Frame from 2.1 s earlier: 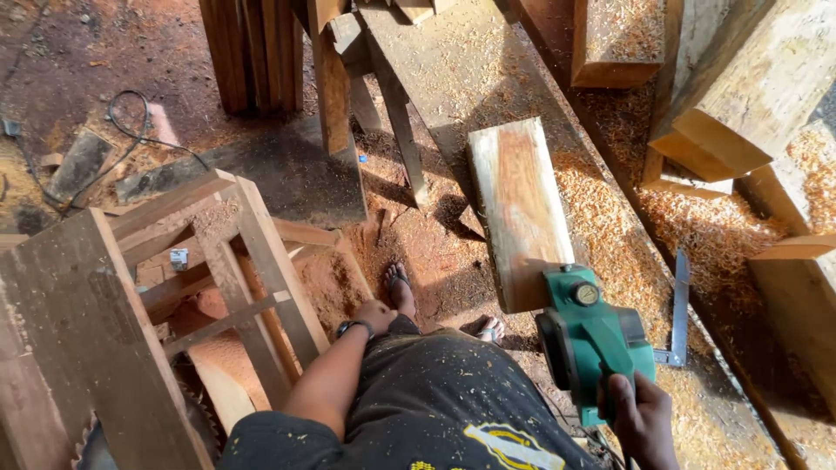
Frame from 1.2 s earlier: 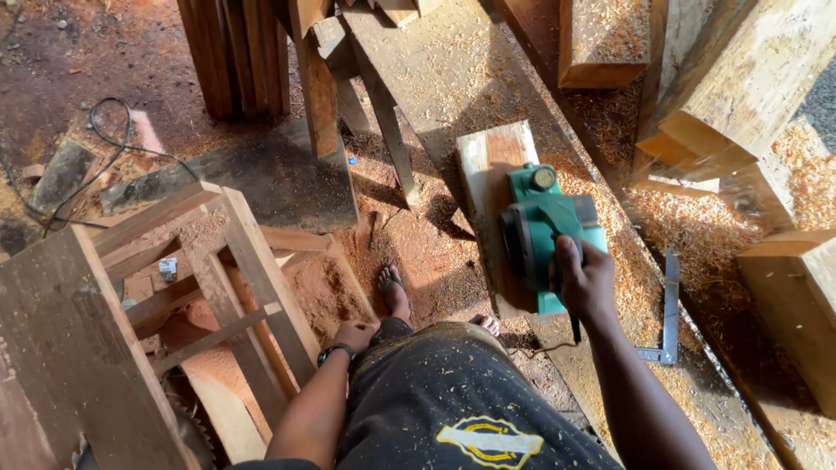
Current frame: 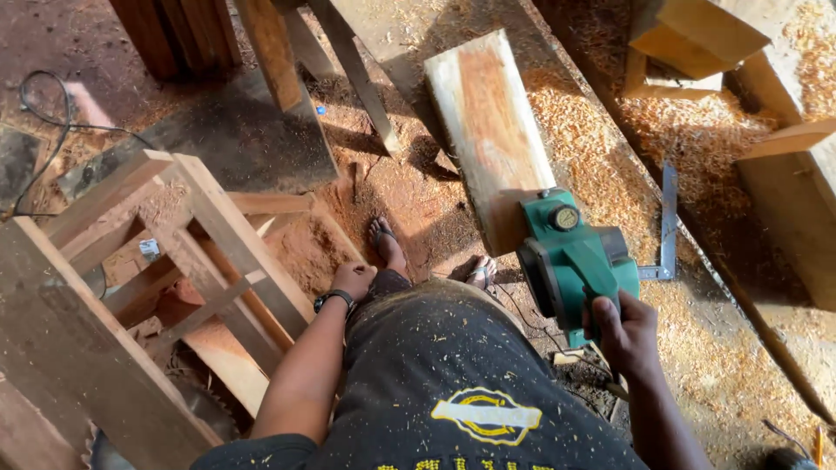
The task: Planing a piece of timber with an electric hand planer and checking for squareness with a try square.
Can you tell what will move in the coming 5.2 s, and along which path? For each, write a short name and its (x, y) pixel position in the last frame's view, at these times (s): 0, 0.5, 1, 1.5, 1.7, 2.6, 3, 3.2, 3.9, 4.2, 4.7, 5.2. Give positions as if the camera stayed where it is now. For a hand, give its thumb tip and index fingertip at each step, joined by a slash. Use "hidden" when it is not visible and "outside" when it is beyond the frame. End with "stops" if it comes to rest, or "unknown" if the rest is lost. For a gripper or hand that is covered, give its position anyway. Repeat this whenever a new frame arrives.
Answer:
green electric hand planer: (577, 268) (568, 221) (514, 110) (524, 165) (551, 246) (515, 153) (477, 62) (482, 76) (536, 247) (519, 209) (485, 124) (489, 123)
left hand: (374, 268)/(371, 275) (377, 272)/(375, 278) (367, 275)/(367, 283) (366, 277)/(365, 290) (373, 273)/(371, 277) (370, 282)/(367, 298) (368, 275)/(360, 291) (368, 278)/(359, 295) (383, 251)/(371, 260) (384, 262)/(379, 269) (374, 269)/(373, 274) (365, 279)/(355, 293)
right hand: (594, 293)/(586, 319) (582, 235)/(575, 270) (529, 94)/(530, 138) (551, 165)/(549, 202) (566, 278)/(570, 304) (532, 149)/(530, 187) (492, 36)/(491, 85) (504, 51)/(513, 112) (557, 270)/(553, 299) (539, 216)/(534, 255) (501, 115)/(507, 156) (510, 114)/(518, 160)

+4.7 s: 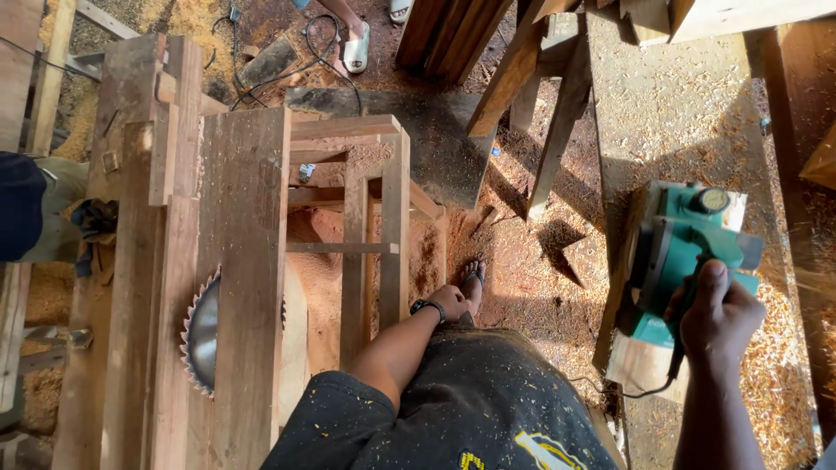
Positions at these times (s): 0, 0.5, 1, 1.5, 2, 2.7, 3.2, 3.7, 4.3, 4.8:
green electric hand planer: (690, 258) (695, 261) (648, 419) (661, 338) (691, 214) (635, 417) (646, 351) (680, 242) (732, 347) (689, 442)
left hand: (470, 304)/(465, 307) (457, 306)/(443, 311) (487, 306)/(477, 310) (418, 176)/(387, 168) (453, 240)/(453, 234) (496, 298)/(490, 292) (467, 303)/(457, 299) (462, 299)/(452, 298) (460, 313)/(451, 307) (502, 306)/(496, 300)
right hand: (717, 262)/(688, 298) (727, 267)/(700, 308) (640, 462)/outside (650, 363)/(636, 387) (696, 208)/(687, 251) (622, 461)/outside (637, 382)/(620, 401) (677, 241)/(659, 271) (737, 371)/(705, 396) outside

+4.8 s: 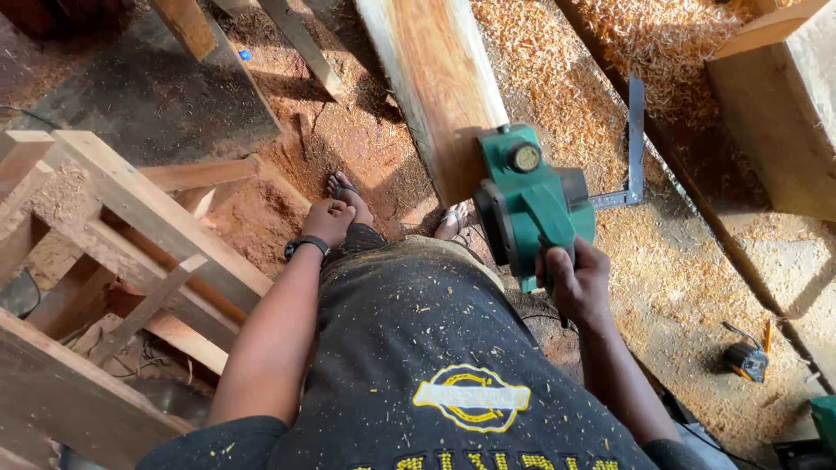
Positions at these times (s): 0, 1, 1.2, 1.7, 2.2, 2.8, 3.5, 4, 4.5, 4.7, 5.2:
green electric hand planer: (533, 206) (453, 17) outside (598, 153) (675, 253) (657, 226) (641, 224) (632, 220) (633, 219) (612, 221) (517, 206)
thick timber block with pale edges: (438, 85) (438, 85) (438, 85) (415, 96) (462, 116) (485, 124) (442, 133) (436, 131) (437, 142) (456, 124) (455, 109)
left hand: (354, 209)/(347, 207) (322, 246)/(321, 251) (316, 241)/(318, 251) (431, 170)/(443, 155) (399, 133)/(395, 104) (438, 102)/(398, 89) (426, 109)/(399, 66) (426, 110)/(395, 68) (469, 179)/(400, 124) (479, 200)/(414, 148) (453, 200)/(417, 137)
right hand: (552, 249)/(540, 261) (471, 3)/(472, 56) outside (650, 171)/(628, 216) (715, 277)/(673, 282) (695, 244)/(659, 256) (691, 245)/(652, 251) (681, 243)/(644, 248) (676, 250)/(638, 254) (642, 270)/(617, 273) (538, 255)/(529, 259)

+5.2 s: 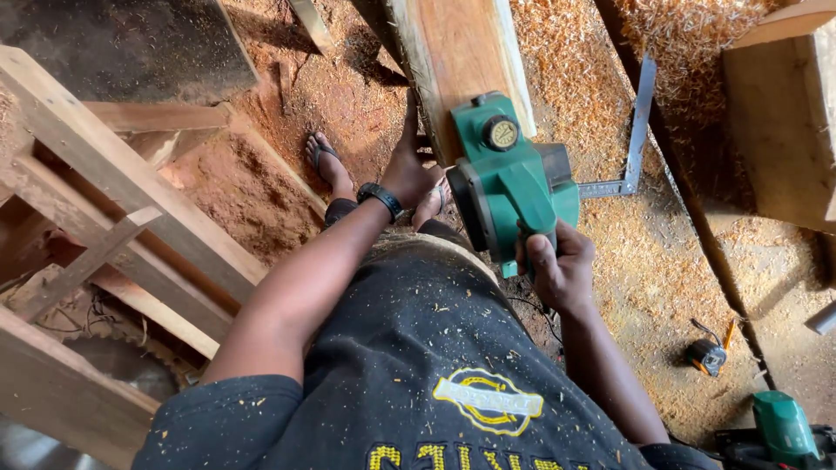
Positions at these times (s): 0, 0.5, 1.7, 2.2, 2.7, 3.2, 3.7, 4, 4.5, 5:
green electric hand planer: (512, 183) (497, 147) outside (474, 132) (475, 167) (462, 129) (431, 70) (406, 16) outside outside
thick timber block with pale edges: (464, 55) (453, 32) (445, 40) (453, 34) (461, 57) (454, 23) outside outside (448, 103) (441, 70)
left hand: (442, 171)/(409, 96) (437, 168)/(410, 92) (441, 167)/(414, 108) (424, 172)/(433, 122) (419, 162)/(433, 115) (421, 161)/(432, 114) (420, 166)/(434, 123) stops
right hand: (531, 237)/(518, 241) (520, 200)/(504, 209) outside (497, 173)/(496, 208) (505, 231)/(490, 234) (492, 192)/(479, 201) (466, 124)/(453, 145) (441, 58)/(430, 95) outside outside

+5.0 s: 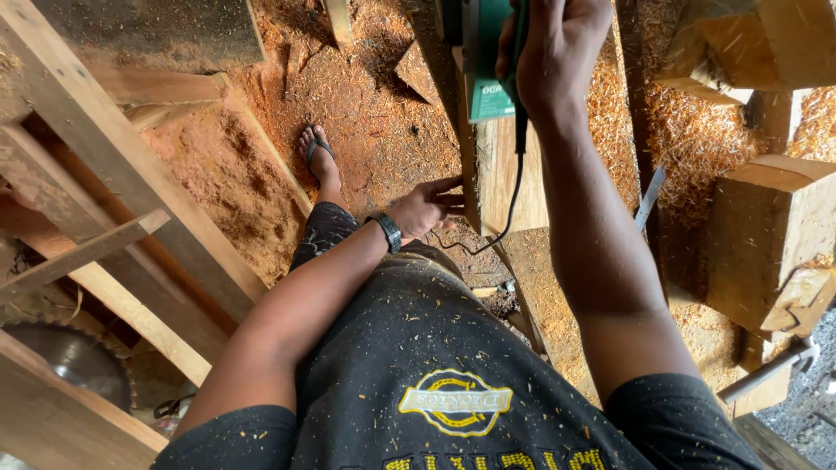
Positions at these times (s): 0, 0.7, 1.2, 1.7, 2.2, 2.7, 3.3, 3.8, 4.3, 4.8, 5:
green electric hand planer: (494, 29) (525, 257) (522, 244) (516, 229) (510, 207) (504, 173) (499, 102) (487, 55) (532, 191) (561, 276) (557, 260)
thick timber block with pale edges: (507, 144) (520, 131) (526, 130) (527, 117) (531, 98) (537, 68) (495, 211) (501, 158) (510, 150) (505, 121) (498, 116)
right hand: outside/(512, 34) (545, 321)/(524, 326) (547, 316)/(516, 305) (544, 296)/(512, 287) (538, 271)/(507, 265) (536, 228)/(502, 228) (536, 123)/(500, 124) (532, 1)/(499, 55) unknown

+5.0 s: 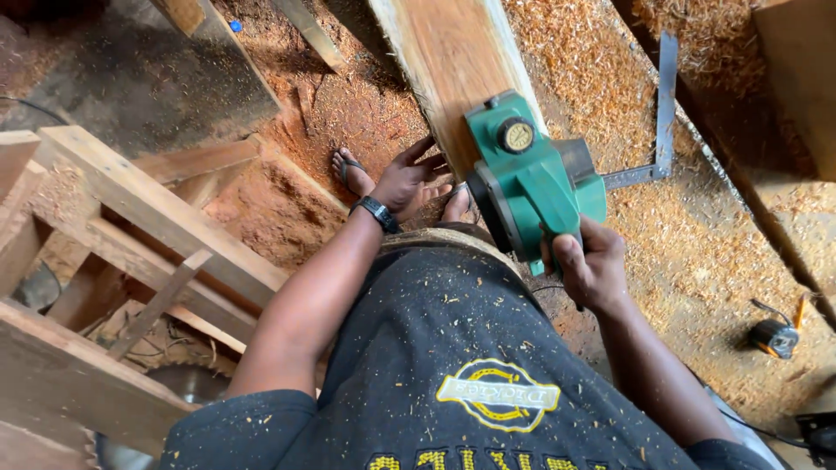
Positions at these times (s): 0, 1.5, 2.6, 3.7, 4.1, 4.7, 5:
green electric hand planer: (533, 183) (475, 54) outside (569, 163) (562, 138) (532, 57) (504, 0)
thick timber block with pale edges: (451, 65) (417, 50) (456, 71) (442, 56) (437, 57) (431, 34) (428, 41)
left hand: (438, 180)/(442, 134) (443, 177)/(442, 132) (441, 170)/(437, 135) (456, 168)/(440, 137) stops
right hand: (559, 239)/(550, 255) (500, 82)/(489, 118) outside (599, 214)/(578, 229) (596, 189)/(575, 205) (561, 82)/(542, 125) outside/(518, 61)

